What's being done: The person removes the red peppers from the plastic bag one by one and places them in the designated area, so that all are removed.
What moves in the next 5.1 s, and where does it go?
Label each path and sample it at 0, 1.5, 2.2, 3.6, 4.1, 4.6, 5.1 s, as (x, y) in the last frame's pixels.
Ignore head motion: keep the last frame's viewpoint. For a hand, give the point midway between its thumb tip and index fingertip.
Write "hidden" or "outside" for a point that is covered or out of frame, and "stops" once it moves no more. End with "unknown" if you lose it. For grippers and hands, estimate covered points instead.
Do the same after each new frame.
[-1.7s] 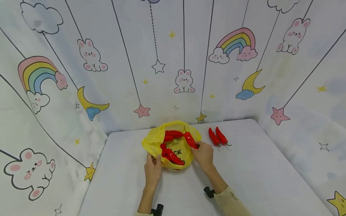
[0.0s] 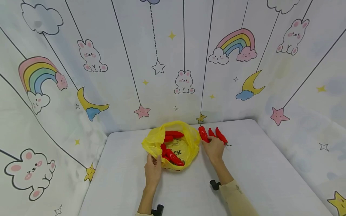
red chili pepper: (203, 134) (208, 137) (211, 137) (209, 139) stops
right hand: (206, 138) (211, 141) (213, 142) (206, 138) (199, 136) (191, 139) (184, 146)

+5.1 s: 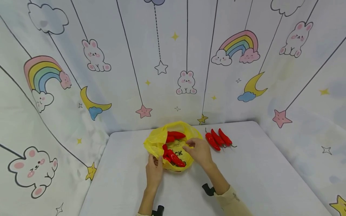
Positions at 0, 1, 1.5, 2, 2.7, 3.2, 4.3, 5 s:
red chili pepper: (175, 158) (174, 157) (174, 158) (175, 157) (174, 155) (175, 154) (178, 150) (182, 148)
right hand: (186, 146) (177, 159) (177, 163) (178, 163) (179, 160) (180, 159) (183, 157) (187, 154)

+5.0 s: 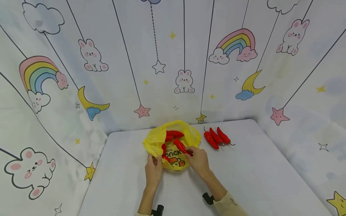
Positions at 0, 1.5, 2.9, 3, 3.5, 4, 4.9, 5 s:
red chili pepper: (181, 146) (191, 138) (205, 138) (206, 138) stops
right hand: (186, 153) (196, 146) (210, 144) (210, 144) (211, 144) (211, 145) (213, 146) (214, 145)

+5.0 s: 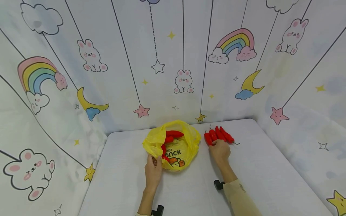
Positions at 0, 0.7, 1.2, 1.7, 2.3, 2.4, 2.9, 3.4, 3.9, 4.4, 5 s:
right hand: (214, 145) (212, 143) (209, 138) (194, 130) (177, 136) (176, 137) (171, 139) stops

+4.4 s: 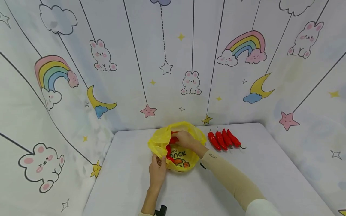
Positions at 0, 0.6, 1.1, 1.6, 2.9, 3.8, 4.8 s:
red chili pepper: (174, 140) (174, 139) (176, 136) (180, 134) (187, 135) (203, 134) (222, 135)
right hand: (173, 141) (174, 140) (176, 137) (181, 136) (193, 138) (210, 138) (229, 139)

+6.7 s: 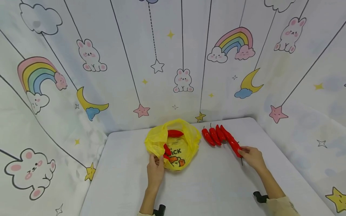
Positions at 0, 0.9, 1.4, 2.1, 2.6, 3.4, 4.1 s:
right hand: (242, 150) (244, 155) (244, 155) (247, 153) (244, 147) (235, 140) (223, 138)

